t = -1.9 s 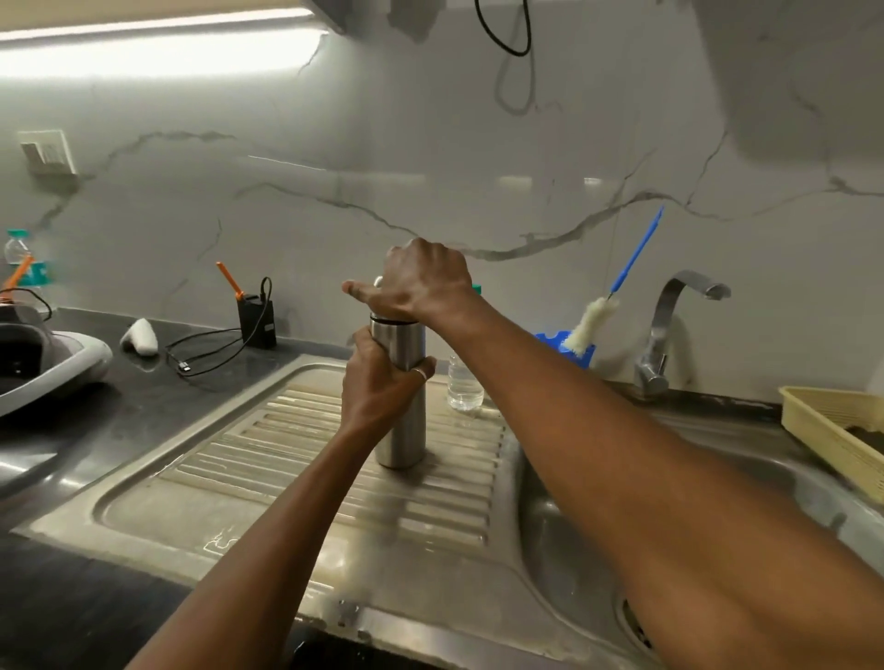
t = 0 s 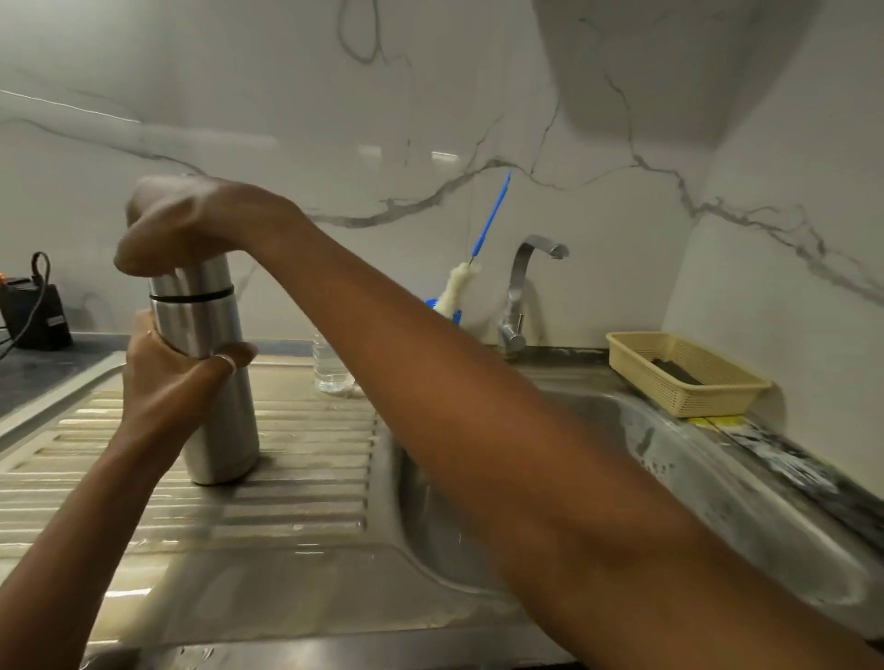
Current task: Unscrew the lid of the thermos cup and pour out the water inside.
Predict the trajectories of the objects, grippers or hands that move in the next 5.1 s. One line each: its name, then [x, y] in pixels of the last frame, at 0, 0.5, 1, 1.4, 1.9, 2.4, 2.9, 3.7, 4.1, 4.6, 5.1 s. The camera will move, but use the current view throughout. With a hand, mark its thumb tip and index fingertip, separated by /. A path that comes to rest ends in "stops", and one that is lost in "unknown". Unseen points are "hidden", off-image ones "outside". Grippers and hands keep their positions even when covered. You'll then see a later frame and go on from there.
stainless steel thermos body: [210, 387] [219, 388] [228, 390] [249, 392] [249, 393] [249, 392] [213, 385] stops
steel thermos cup lid: hidden hidden [208, 279] [234, 275] [231, 273] [229, 276] [286, 281] [305, 456] stops

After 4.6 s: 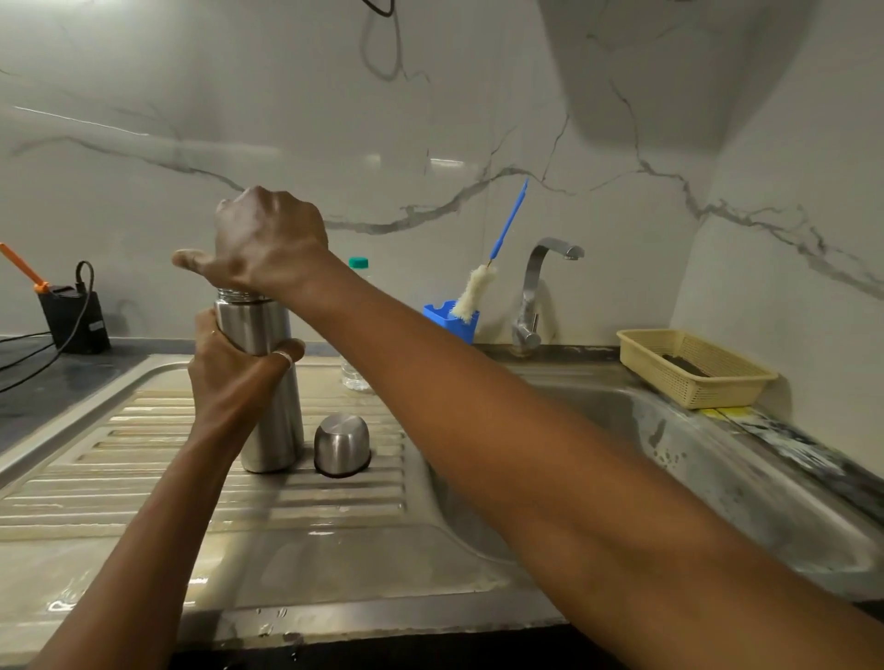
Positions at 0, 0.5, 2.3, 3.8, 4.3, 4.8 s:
stainless steel thermos body: [264, 383] [264, 383] [264, 382] [263, 379] [260, 379] [220, 364]
black thermos stopper: hidden hidden [250, 275] [251, 274] [259, 241] [316, 263]
left hand: [297, 345]/[245, 315] [301, 344]/[246, 315] [300, 343]/[246, 313] [300, 342]/[246, 316] [300, 342]/[244, 313] [260, 325]/[194, 297]
right hand: [170, 250]/[227, 240] [213, 252]/[244, 249] [191, 258]/[246, 248] [205, 259]/[236, 249] [239, 233]/[239, 215] [304, 253]/[314, 245]

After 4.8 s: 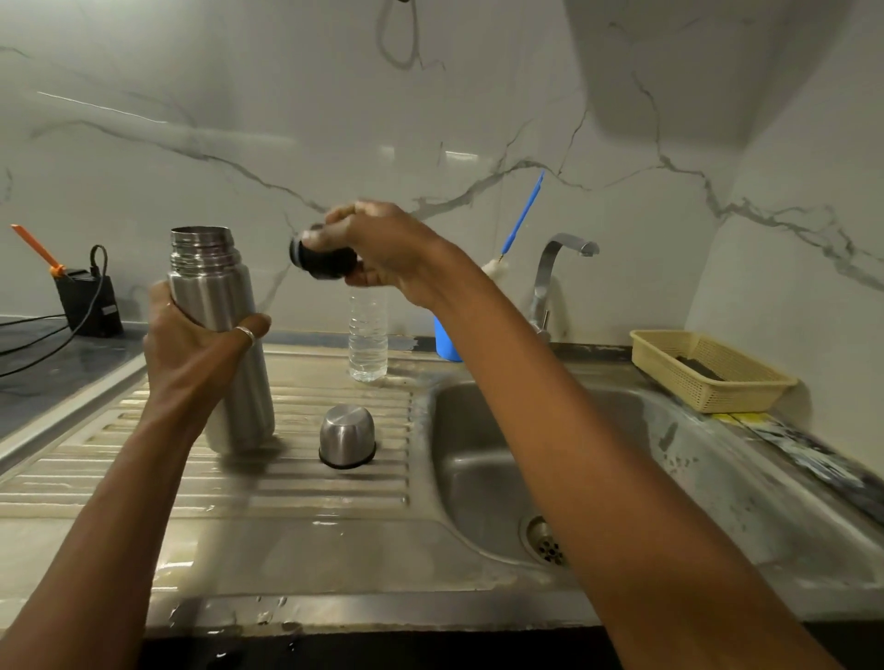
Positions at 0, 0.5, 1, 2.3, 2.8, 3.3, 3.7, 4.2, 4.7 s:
stainless steel thermos body: [225, 352] [215, 356] [212, 356] [443, 323] [444, 368] [425, 357] [430, 332] [479, 319] [470, 340]
black thermos stopper: [323, 253] [295, 388] [284, 431] hidden [295, 435] stops
left hand: [266, 314]/[201, 284] [258, 323]/[194, 294] [258, 323]/[189, 293] [480, 362]/[478, 293] [468, 401]/[491, 355] [437, 388]/[470, 353] [445, 360]/[486, 345] [474, 342]/[523, 353] [492, 368]/[534, 322]
right hand: [312, 242]/[322, 234] [280, 409]/[301, 390] [272, 451]/[297, 412] [613, 409]/[626, 432] [630, 410]/[629, 416] [629, 409]/[631, 415] [631, 410]/[639, 416] [629, 421]/[658, 447] [627, 420]/[626, 436]

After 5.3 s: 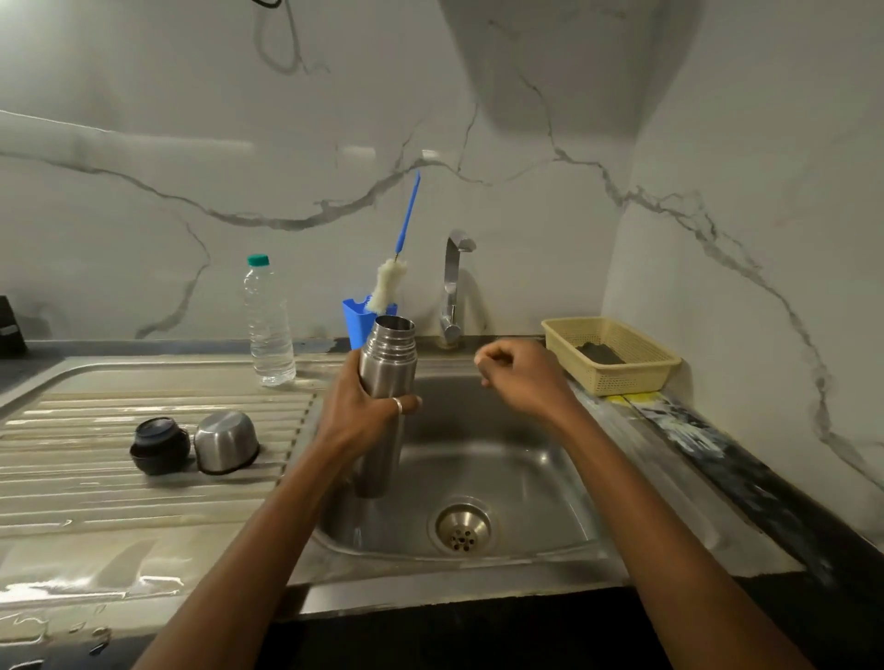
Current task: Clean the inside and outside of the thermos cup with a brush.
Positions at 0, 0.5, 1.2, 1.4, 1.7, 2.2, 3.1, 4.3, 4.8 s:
blue and white bottle brush: [392, 268] [390, 264] [383, 225] [384, 206] [385, 197] [386, 209] [401, 230] [549, 264] [562, 281]
left hand: [421, 399]/[388, 353] [406, 402]/[373, 369] [402, 404]/[372, 374] [404, 404]/[371, 372] [405, 404]/[372, 370] [405, 404]/[372, 373] [406, 404]/[373, 373] [402, 411]/[373, 375] [423, 428]/[403, 372]
right hand: [480, 358]/[474, 368] [380, 234]/[397, 241] [389, 182]/[394, 194] [391, 158]/[396, 170] [391, 149]/[396, 164] [390, 162]/[397, 174] [416, 193]/[417, 211] [606, 227]/[575, 250] [600, 244]/[583, 263]

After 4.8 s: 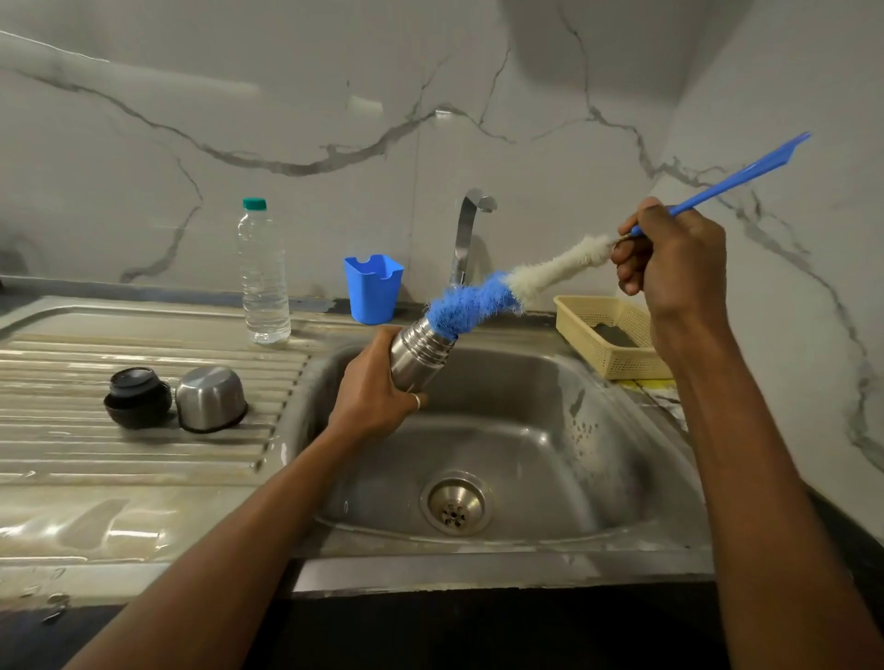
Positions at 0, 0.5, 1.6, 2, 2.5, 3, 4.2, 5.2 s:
stainless steel thermos body: [384, 387] [393, 391] [400, 405] [413, 395] [408, 393] [423, 372] [439, 402] [414, 348]
blue and white bottle brush: [597, 250] [582, 281] [511, 339] [491, 332] [480, 343] [514, 326] [502, 338] [509, 368]
left hand: [426, 401]/[408, 339] [433, 414]/[420, 349] [439, 435]/[430, 373] [446, 423]/[435, 360] [447, 420]/[435, 356] [457, 401]/[447, 340] [472, 412]/[460, 360] [433, 385]/[455, 328]
right hand: [648, 209]/[627, 230] [615, 250]/[602, 266] [541, 299]/[528, 326] [476, 317]/[472, 337] [511, 294]/[508, 325] [595, 261]/[573, 288] [538, 288]/[524, 313] [530, 372]/[527, 376]

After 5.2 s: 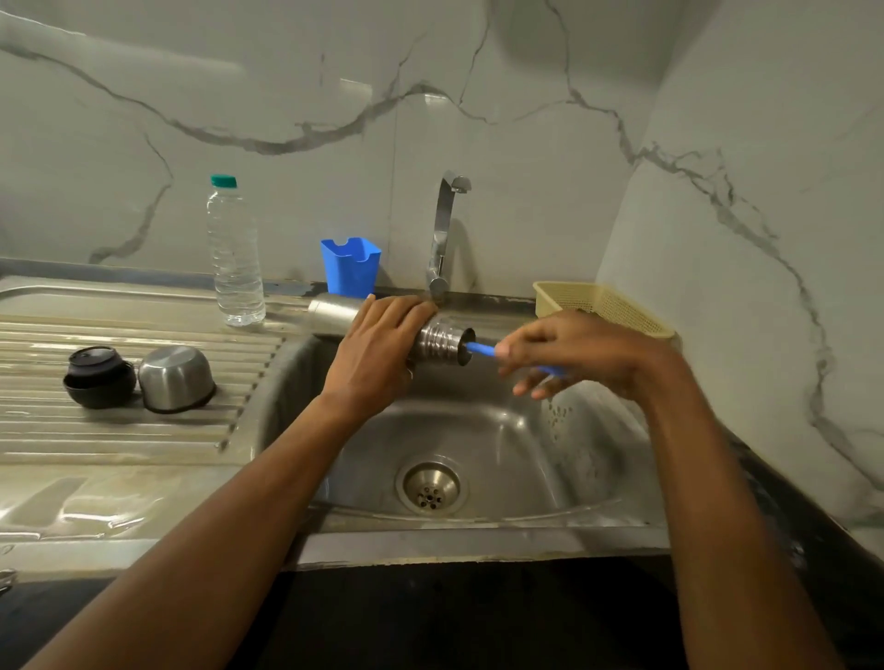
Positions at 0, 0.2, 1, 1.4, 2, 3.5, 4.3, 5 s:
stainless steel thermos body: [387, 329] [403, 332] [356, 324] [338, 308] [341, 315] [352, 312] [339, 316] [348, 317]
blue and white bottle brush: [478, 348] [472, 359] [450, 396] [443, 358] [424, 379] [432, 376] [432, 366] [431, 377]
left hand: [406, 366]/[428, 309] [409, 377]/[447, 323] [363, 291]/[342, 307] [342, 279]/[321, 294] [338, 281]/[338, 298] [353, 289]/[351, 298] [348, 286]/[342, 301] [358, 288]/[349, 307]
right hand: [497, 351]/[496, 356] [435, 400]/[455, 369] [453, 383]/[463, 370] [461, 373]/[465, 378] [441, 373]/[433, 401] [440, 373]/[445, 402] [438, 378]/[456, 378] [441, 375]/[448, 398]

